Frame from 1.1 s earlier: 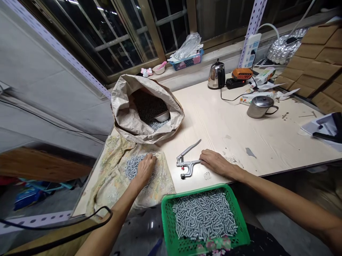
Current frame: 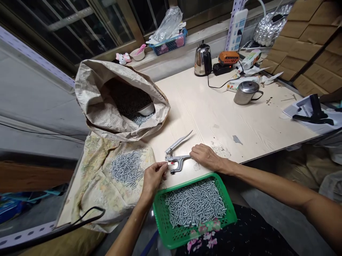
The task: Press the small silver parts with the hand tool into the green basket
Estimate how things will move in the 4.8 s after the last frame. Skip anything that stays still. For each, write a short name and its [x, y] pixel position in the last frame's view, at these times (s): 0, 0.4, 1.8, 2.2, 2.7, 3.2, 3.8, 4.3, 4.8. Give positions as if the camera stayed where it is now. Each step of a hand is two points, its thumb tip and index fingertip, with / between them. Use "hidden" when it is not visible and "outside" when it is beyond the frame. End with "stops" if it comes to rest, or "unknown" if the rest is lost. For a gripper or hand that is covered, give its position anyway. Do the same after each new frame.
silver hand press pliers: [177, 158] [178, 158] [182, 166] [180, 165] [181, 164] [183, 163] [187, 162] [188, 157] [176, 159]
small silver part: [169, 164] [173, 165] [178, 175] [178, 176] [181, 174] [183, 173] hidden hidden hidden
left hand: [168, 164]/[168, 165] [174, 164]/[173, 167] [181, 175]/[174, 183] [182, 175]/[176, 182] [184, 174]/[179, 180] [186, 172]/[181, 179] [185, 165]/[181, 165] [194, 157]/[192, 157] [194, 167]/[196, 161]
right hand: [193, 154]/[195, 158] [193, 154]/[195, 158] [191, 146]/[189, 145] [184, 138]/[186, 141] [183, 136]/[186, 140] [187, 138]/[190, 142] [199, 162]/[201, 151] [192, 158]/[196, 156] [193, 139]/[193, 141]

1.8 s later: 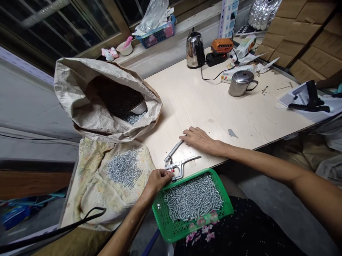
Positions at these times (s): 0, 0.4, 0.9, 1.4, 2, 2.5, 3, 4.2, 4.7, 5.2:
silver hand press pliers: [178, 164] [176, 163] [177, 161] [179, 161] [182, 160] [183, 155] [171, 157] [174, 161] stops
small silver part: hidden hidden hidden hidden hidden hidden hidden hidden [155, 170] [169, 169]
left hand: [176, 173]/[171, 181] [177, 173]/[172, 180] [179, 171]/[175, 178] [181, 170]/[177, 176] [180, 162]/[176, 163] [189, 154]/[187, 153] [189, 164]/[191, 157] [142, 173]/[141, 176] [152, 169]/[154, 170] [170, 168]/[169, 171]
right hand: [186, 143]/[183, 142] [178, 135]/[180, 138] [177, 134]/[180, 137] [182, 135]/[185, 139] [194, 159]/[195, 147] [187, 155]/[191, 153] [187, 136]/[188, 138] [185, 134]/[185, 138] [183, 152]/[185, 150] [185, 156]/[189, 159]

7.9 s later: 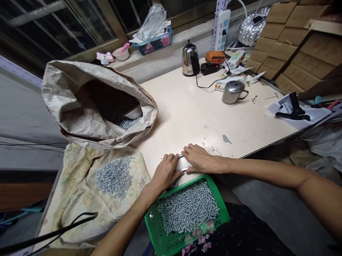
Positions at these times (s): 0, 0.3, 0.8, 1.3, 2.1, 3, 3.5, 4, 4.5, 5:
silver hand press pliers: [180, 166] [178, 165] [172, 172] [169, 172] stops
green plastic basket of silver parts: [187, 211] [187, 211] [187, 211] [187, 211] [186, 211] [204, 209] [196, 209] [190, 206] stops
yellow floral cloth with silver parts: [100, 190] [100, 190] [100, 190] [100, 190] [100, 190] [100, 190] [100, 190] [107, 198] [108, 197] [113, 194]
left hand: [182, 170]/[180, 159] [180, 167]/[178, 166] [164, 177]/[160, 185] [159, 179]/[159, 185] [154, 222]/[144, 228] [163, 219]/[162, 224] [160, 227]/[164, 226] unknown
right hand: [186, 171]/[185, 159] [183, 165]/[185, 163] [184, 152]/[182, 152] [181, 148]/[182, 151] [212, 175]/[213, 173] [226, 192]/[233, 191] [211, 159]/[209, 158] [132, 150]/[137, 152] [135, 151]/[136, 153] [143, 144]/[143, 146]

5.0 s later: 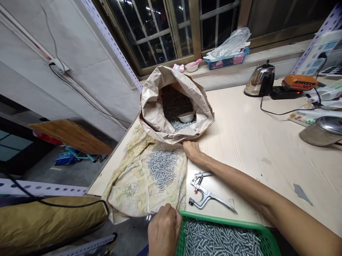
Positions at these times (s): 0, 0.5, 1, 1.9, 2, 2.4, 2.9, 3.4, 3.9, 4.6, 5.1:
silver hand press pliers: [204, 191] [203, 188] [213, 173] [214, 171] [215, 171] [215, 173] [215, 176] [216, 180] [213, 178] [221, 182] [220, 191]
yellow floral cloth with silver parts: [150, 178] [148, 170] stops
small silver part: hidden hidden hidden [213, 179] [214, 179] [216, 183] [215, 184] [213, 185] [212, 186] [212, 189] [213, 199]
left hand: [174, 208]/[174, 220] [181, 156]/[182, 156] [181, 157]/[183, 161] [217, 180]/[212, 180] [217, 179]/[212, 180] [217, 189]/[217, 187] [217, 198]/[222, 198] [215, 199]/[216, 196] [215, 186]/[210, 184] [214, 190]/[209, 190] [217, 200]/[208, 202]
right hand: [186, 146]/[184, 147] [208, 196]/[209, 185] [226, 175]/[226, 175] [229, 173]/[227, 176] [228, 174]/[227, 176] [228, 161]/[223, 158] [221, 153]/[221, 156] [224, 157]/[224, 160] [225, 158]/[224, 160] [239, 157]/[234, 160] [237, 167]/[234, 170]

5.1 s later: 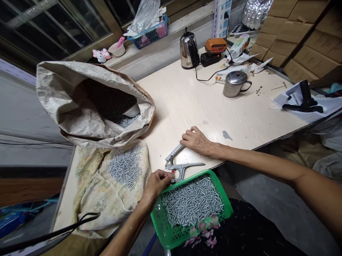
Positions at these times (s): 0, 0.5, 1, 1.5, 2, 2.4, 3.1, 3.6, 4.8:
silver hand press pliers: [179, 165] [181, 165] [179, 163] [179, 154] [172, 161] [168, 160] stops
left hand: [175, 174]/[172, 179] [176, 174]/[172, 180] [183, 166]/[177, 152] [183, 154]/[180, 154] [167, 168]/[163, 176] [165, 179]/[166, 181] [137, 162]/[139, 165] [155, 165]/[157, 165] [160, 168]/[160, 169]
right hand: [184, 141]/[184, 144] [193, 173]/[187, 144] [190, 165]/[188, 155] unknown

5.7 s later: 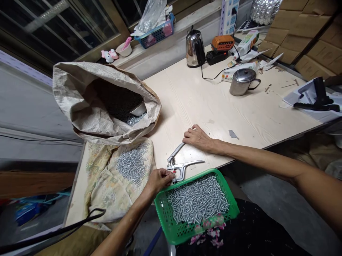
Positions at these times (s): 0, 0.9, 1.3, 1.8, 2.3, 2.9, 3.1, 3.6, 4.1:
silver hand press pliers: [180, 164] [180, 164] [183, 161] [181, 156] [174, 158] [176, 153] stops
small silver part: hidden hidden hidden hidden hidden hidden hidden [156, 160] [171, 162]
left hand: [179, 174]/[172, 181] [177, 173]/[172, 180] [187, 164]/[186, 149] [183, 155]/[180, 148] [170, 165]/[165, 170] [169, 179]/[170, 180] [148, 165]/[151, 166] [154, 160]/[156, 160] [170, 162]/[172, 163]
right hand: [187, 139]/[186, 141] [192, 166]/[182, 149] [193, 165]/[188, 150] [188, 154]/[186, 146] [187, 156]/[186, 151] [190, 147]/[190, 150] stops

